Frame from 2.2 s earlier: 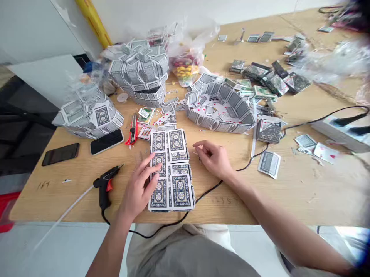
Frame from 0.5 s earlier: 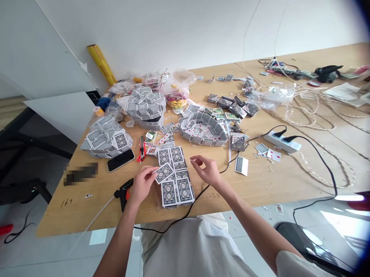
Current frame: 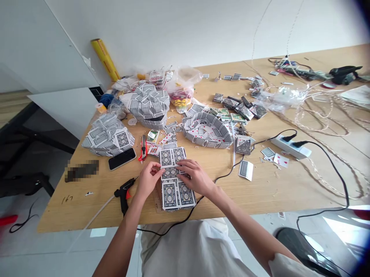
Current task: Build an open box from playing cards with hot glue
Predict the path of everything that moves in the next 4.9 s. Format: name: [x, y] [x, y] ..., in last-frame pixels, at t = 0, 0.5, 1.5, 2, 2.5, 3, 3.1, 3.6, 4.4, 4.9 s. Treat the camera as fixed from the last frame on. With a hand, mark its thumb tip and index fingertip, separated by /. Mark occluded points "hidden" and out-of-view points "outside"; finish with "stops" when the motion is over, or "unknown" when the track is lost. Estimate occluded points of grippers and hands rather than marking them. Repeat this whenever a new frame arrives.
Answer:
black hot glue gun: [124, 192] [124, 192] [124, 192] [124, 192] [122, 192] [122, 192] [119, 191] [139, 185] [153, 188] [153, 188]
four of spades playing card: [170, 172] [170, 174] [182, 198] [201, 183] [202, 175] [198, 180] [197, 180] [190, 184] [189, 187] [189, 188]
left hand: [164, 169]/[160, 168] [163, 169]/[160, 175] [169, 194]/[171, 197] [169, 191]/[164, 176] [128, 193]/[125, 206] [129, 194]/[124, 204] [129, 193]/[125, 199] [147, 187]/[149, 194] [160, 190]/[163, 199] [160, 189]/[161, 201]
right hand: [177, 175]/[174, 170] [178, 174]/[175, 171] [184, 208]/[186, 203] [199, 190]/[195, 180] [204, 176]/[198, 176] [196, 178]/[192, 175] [195, 180]/[192, 177] [188, 181]/[188, 185] [187, 183]/[185, 188] [186, 183]/[184, 188]

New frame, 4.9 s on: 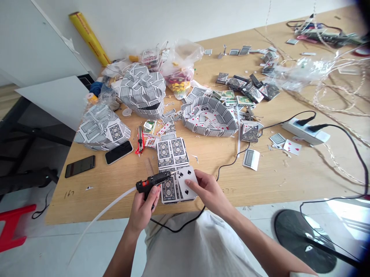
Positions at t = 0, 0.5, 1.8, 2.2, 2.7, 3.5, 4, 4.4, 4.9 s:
black hot glue gun: [149, 184] [150, 186] [154, 191] [131, 186] [113, 186] [120, 185] [117, 186] stops
four of spades playing card: [187, 183] [186, 180] [192, 172] [193, 173] [184, 166] [165, 167] stops
left hand: [156, 186]/[158, 196] [157, 188]/[159, 198] [159, 195]/[161, 204] [130, 187]/[140, 195] [113, 183]/[121, 194] [118, 186]/[118, 202] [149, 177]/[150, 180] [153, 173]/[155, 169] [158, 174]/[160, 165]
right hand: [184, 179]/[183, 183] [184, 177]/[184, 182] [190, 171]/[188, 173] [191, 172]/[189, 175] [185, 170]/[186, 167] [175, 168]/[163, 171] [173, 168]/[162, 173] stops

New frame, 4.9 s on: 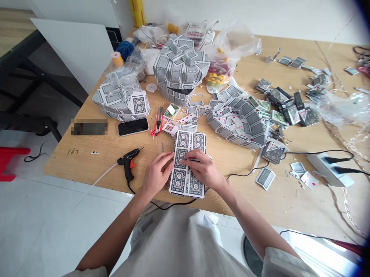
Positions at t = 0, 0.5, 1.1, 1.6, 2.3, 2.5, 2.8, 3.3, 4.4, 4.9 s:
left hand: [173, 162]/[176, 154] [173, 163]/[177, 154] [173, 162]/[177, 156] [174, 162]/[178, 157] [174, 163]/[178, 158] [175, 163]/[178, 159] [174, 163]/[175, 162] [173, 170]/[176, 168] [171, 174]/[176, 169] [144, 171]/[143, 179]
right hand: [190, 163]/[179, 164] [190, 165]/[179, 164] [180, 165]/[176, 158] [181, 164]/[175, 157] [180, 163]/[173, 153] [181, 162]/[173, 154] [182, 161]/[173, 155] [180, 160]/[173, 154] [174, 143]/[178, 140] [172, 119]/[172, 118]

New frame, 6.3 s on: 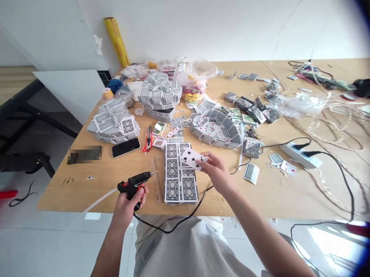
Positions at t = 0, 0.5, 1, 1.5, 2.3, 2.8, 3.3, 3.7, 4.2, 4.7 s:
black hot glue gun: [132, 185] [162, 180] [158, 180] [156, 182] [156, 192] [145, 188] [135, 184] [129, 181] [133, 177] [133, 177]
five of spades playing card: [191, 158] [199, 179] [198, 179] [197, 179] [196, 176] [195, 176] [202, 174] [203, 176] [206, 183] [195, 200]
left hand: [142, 188]/[143, 188] [168, 182]/[169, 189] [164, 182]/[164, 188] [161, 184]/[161, 189] [160, 196]/[159, 200] unknown
right hand: [196, 160]/[199, 158] [199, 179]/[199, 176] [199, 180]/[198, 178] [198, 179]/[197, 178] [197, 177]/[196, 176] [197, 178]/[195, 176] [204, 176]/[202, 174] [207, 177]/[207, 175] [205, 181]/[202, 183] [197, 198]/[191, 197]

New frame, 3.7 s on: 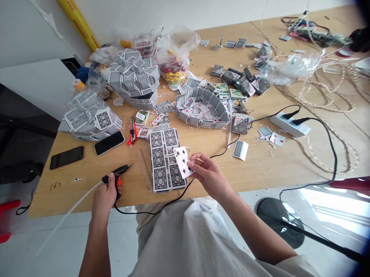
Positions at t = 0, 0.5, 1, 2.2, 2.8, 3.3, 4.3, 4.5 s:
five of spades playing card: [183, 162] [186, 169] [173, 188] [174, 154] stops
left hand: [113, 173]/[119, 190] [112, 173]/[109, 188] [164, 172]/[165, 171] [170, 145]/[167, 146] [172, 145]/[169, 146] [172, 145]/[169, 147] [175, 148]/[177, 144] [179, 154]/[183, 148]
right hand: [188, 163]/[191, 160] [187, 167]/[185, 169] [175, 186]/[173, 185] [181, 166]/[182, 162] stops

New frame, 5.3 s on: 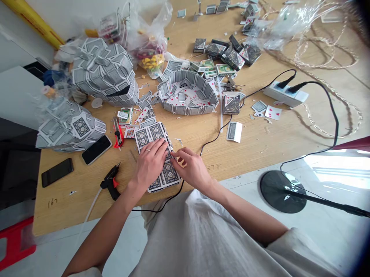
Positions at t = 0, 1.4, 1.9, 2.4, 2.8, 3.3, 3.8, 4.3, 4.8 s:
left hand: [167, 152]/[171, 142] [169, 156]/[172, 144] [169, 156]/[172, 144] [168, 156]/[172, 144] [168, 157]/[173, 144] [169, 157]/[173, 141] [170, 157]/[173, 141] [168, 158]/[173, 145] [163, 169]/[170, 156]

